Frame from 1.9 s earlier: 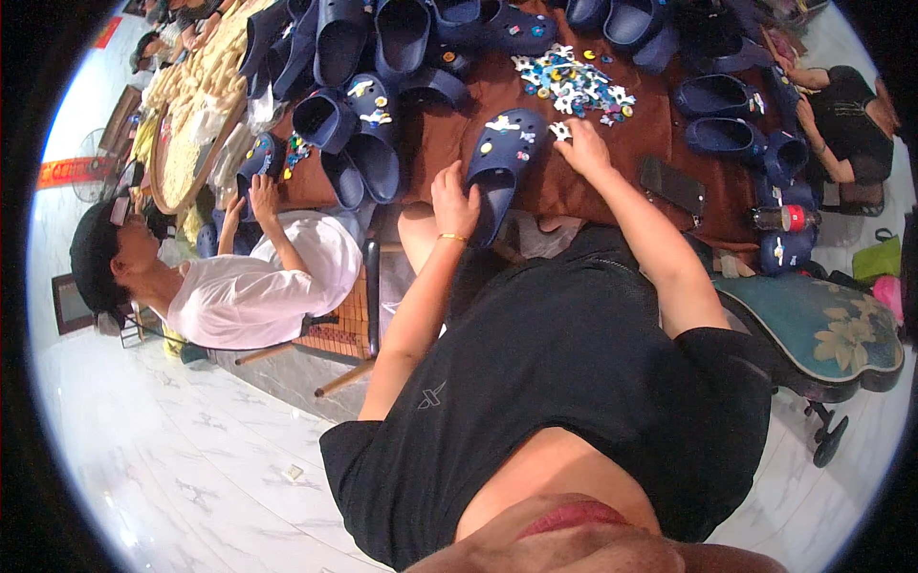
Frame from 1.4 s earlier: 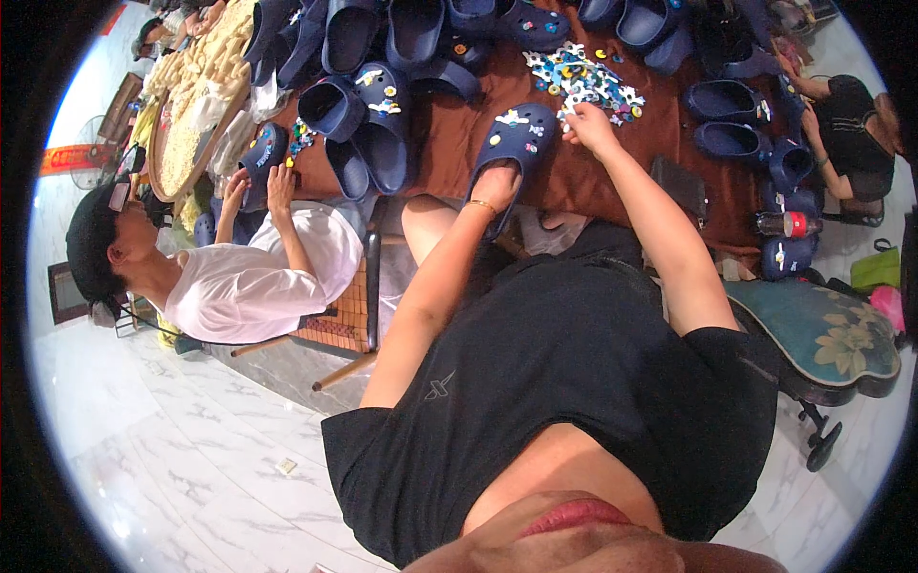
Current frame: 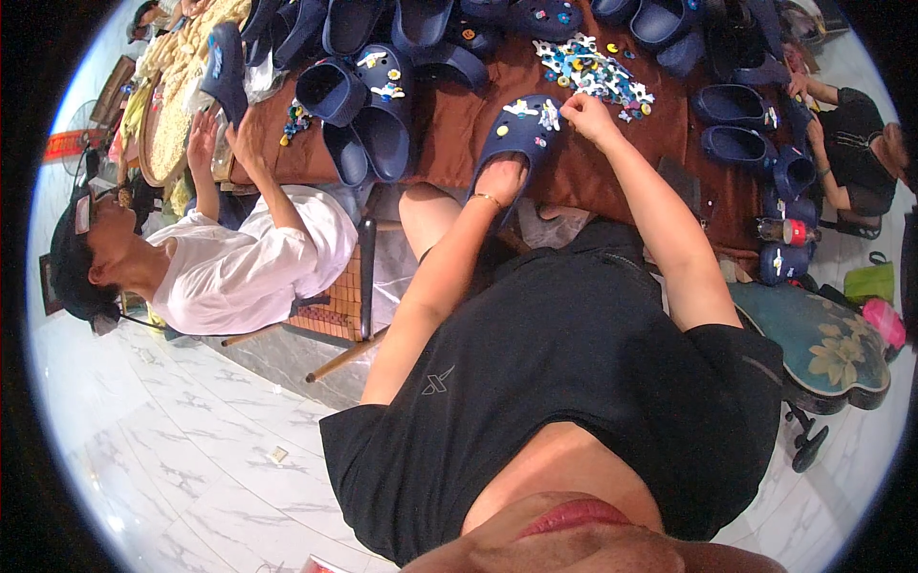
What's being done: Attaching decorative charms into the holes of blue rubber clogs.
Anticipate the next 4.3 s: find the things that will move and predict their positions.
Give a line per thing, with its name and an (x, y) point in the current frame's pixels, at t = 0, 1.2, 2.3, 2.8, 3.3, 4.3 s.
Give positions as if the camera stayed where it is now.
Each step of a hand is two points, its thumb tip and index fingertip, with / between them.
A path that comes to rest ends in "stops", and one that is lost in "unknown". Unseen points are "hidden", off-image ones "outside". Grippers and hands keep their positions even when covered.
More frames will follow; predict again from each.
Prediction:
navy blue clog: (660, 19) (660, 19) (660, 19) (660, 19) (660, 19) (607, 68)
left hand: (528, 170)/(517, 173) (528, 167)/(523, 162) (507, 143)/(499, 120) (501, 168)/(494, 144) (509, 158)/(502, 135) (519, 151)/(512, 132)
right hand: (555, 117)/(563, 108) (568, 116)/(572, 114) (567, 133)/(571, 137) (642, 54)/(652, 61) (679, 74)/(704, 73) (620, 89)/(619, 82)

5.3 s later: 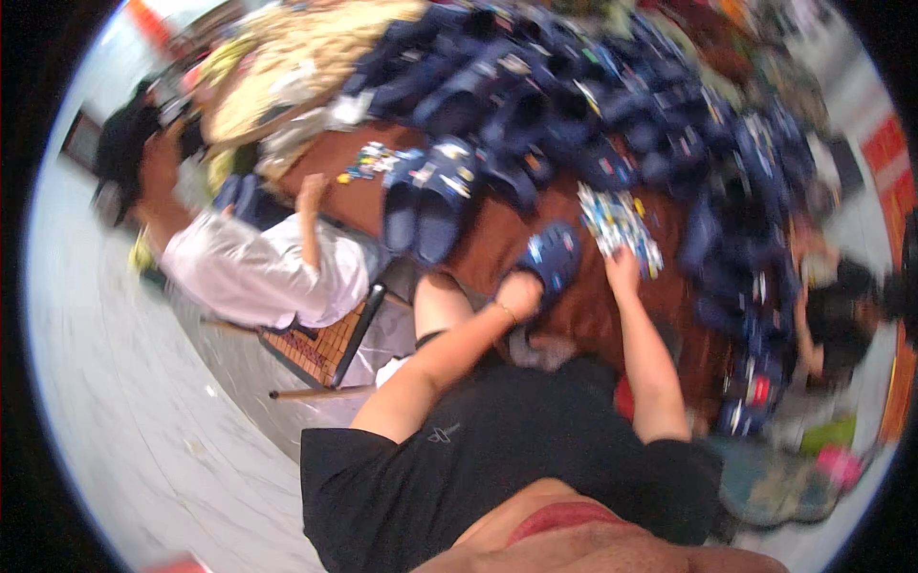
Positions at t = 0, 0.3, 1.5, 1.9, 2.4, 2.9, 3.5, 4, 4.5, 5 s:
white cartoon charm: hidden hidden hidden hidden hidden (587, 251) (563, 276) (565, 278) (567, 280) (560, 274)
right hand: (607, 256)/(615, 253) (604, 246)/(624, 240) (610, 245)/(614, 238) (610, 249)/(611, 243) (605, 254)/(606, 247) (588, 258)/(592, 252) (570, 294)/(568, 282) (566, 289)/(571, 279) (568, 282)/(571, 284) (562, 278)/(570, 293)

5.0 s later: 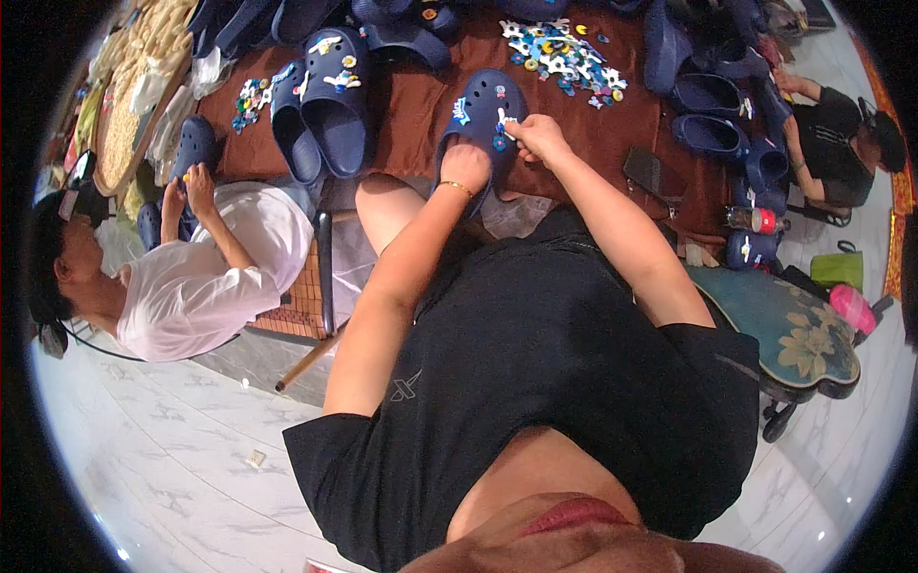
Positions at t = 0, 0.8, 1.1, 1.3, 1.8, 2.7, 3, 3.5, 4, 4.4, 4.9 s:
navy blue clog: (480, 126) (486, 128) (483, 131) (481, 133) (484, 131) (418, 75) (309, 13) (310, 33) outside outside outside
navy blue clog: (663, 47) (663, 47) (663, 47) (663, 47) (663, 47) (663, 47) (663, 47) (663, 47) (660, 48) (646, 59) (656, 83)
white cartoon charm: (503, 123) (515, 127) (517, 129) (519, 129) (519, 127) (456, 67) hidden hidden hidden hidden hidden
left hand: (484, 161)/(478, 165) (481, 159)/(477, 162) (484, 159)/(479, 163) (485, 160)/(480, 163) (489, 157)/(486, 160) (446, 132)/(429, 120) (358, 40)/(330, 43) (351, 60)/(324, 66) (302, 10)/(277, 15) outside outside
right hand: (507, 127)/(522, 141) (529, 83)/(535, 81) (493, 91)/(501, 85) (491, 94)/(504, 91) (492, 91)/(505, 85) (561, 113)/(561, 115) (563, 106)/(565, 107) (645, 92)/(661, 92) (634, 82)/(658, 80) (626, 105)/(636, 104) (645, 123)/(655, 121)

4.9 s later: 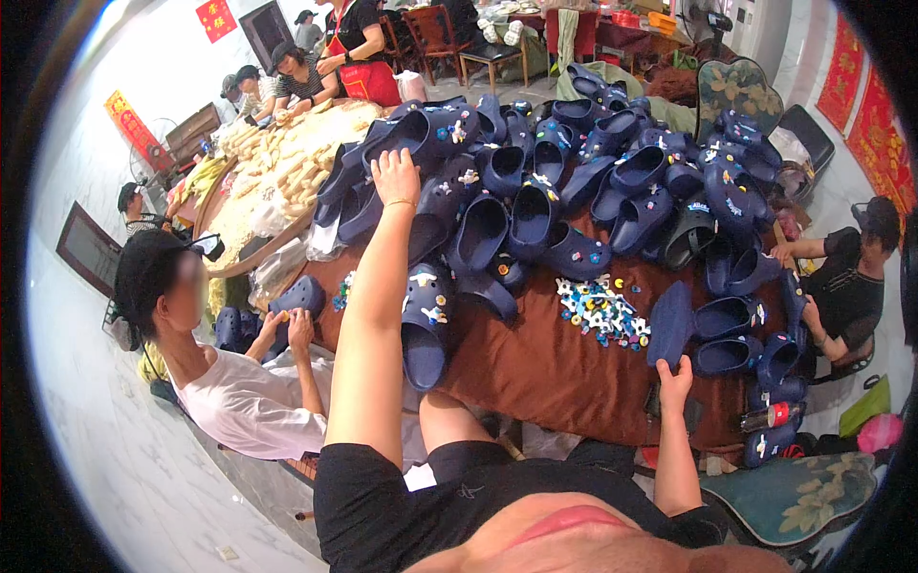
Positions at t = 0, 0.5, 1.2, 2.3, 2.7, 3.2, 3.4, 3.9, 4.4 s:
navy blue clog: (670, 327) (609, 344) (524, 381) (523, 373) (520, 370) (517, 376) (522, 370) (524, 359) (480, 321)
left hand: (416, 170)/(405, 151) (546, 303)/(526, 271) (499, 386)/(501, 372) (514, 396)/(514, 396) (519, 391)/(517, 391) (521, 397)/(519, 395) (523, 392)/(521, 392) (523, 378)/(523, 369) (480, 352)/(478, 347)
right hand: (662, 363)/(672, 359) (578, 398)/(588, 385) (631, 352)/(639, 347) (554, 340)/(560, 336) (547, 345)/(548, 344) (546, 363)/(544, 349) (552, 359)/(548, 344) (563, 376)/(565, 361) (558, 385)/(561, 368)

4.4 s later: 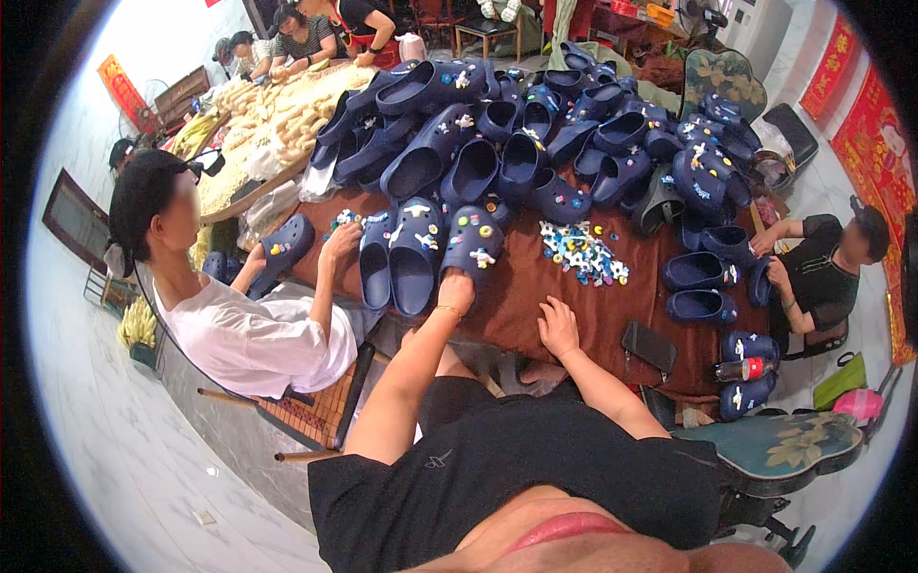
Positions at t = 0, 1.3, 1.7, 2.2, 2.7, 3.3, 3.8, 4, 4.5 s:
left hand: (469, 287)/(467, 282) (631, 391)/(637, 383) (641, 395)/(641, 386) (635, 397)/(634, 392) (636, 393)/(636, 390) (636, 406)/(635, 403) (675, 424)/(704, 417) (715, 446)/(732, 441) (686, 416)/(727, 407)
right hand: (542, 322)/(545, 306) (555, 286)/(563, 294) (553, 286)/(564, 295) (551, 287)/(561, 295) (554, 288)/(564, 295) (562, 290)/(574, 299) (644, 278)/(649, 277) (673, 287)/(684, 285) (633, 240)/(639, 229)

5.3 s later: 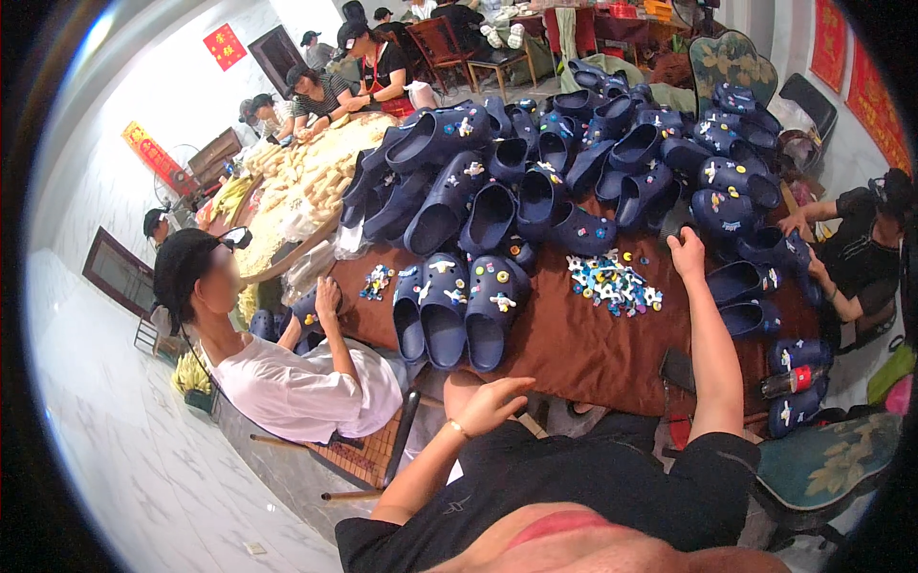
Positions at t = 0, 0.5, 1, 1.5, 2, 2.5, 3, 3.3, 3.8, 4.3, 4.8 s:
black clog: (677, 218) (562, 341) (559, 345) (548, 350) (554, 338) (558, 345) (556, 345) (554, 345) (544, 354) stops
left hand: (525, 402)/(534, 382) (543, 359)/(535, 340) (571, 376)/(577, 363) (550, 381)/(558, 372) (557, 364)/(557, 349) (560, 378)/(564, 365) (558, 380)/(562, 371) (559, 377)/(562, 368) (570, 378)/(573, 369) (566, 370)/(571, 357) (565, 371)/(573, 359)
right hand: (671, 239)/(680, 240) (544, 405)/(549, 396) (592, 327)/(599, 312) (567, 368)/(580, 345) (591, 351)/(595, 345) (630, 314)/(639, 315) (616, 313)/(625, 312) (574, 308)/(577, 301) (574, 318)/(575, 316) (566, 302)/(569, 297) (565, 314)/(567, 307)

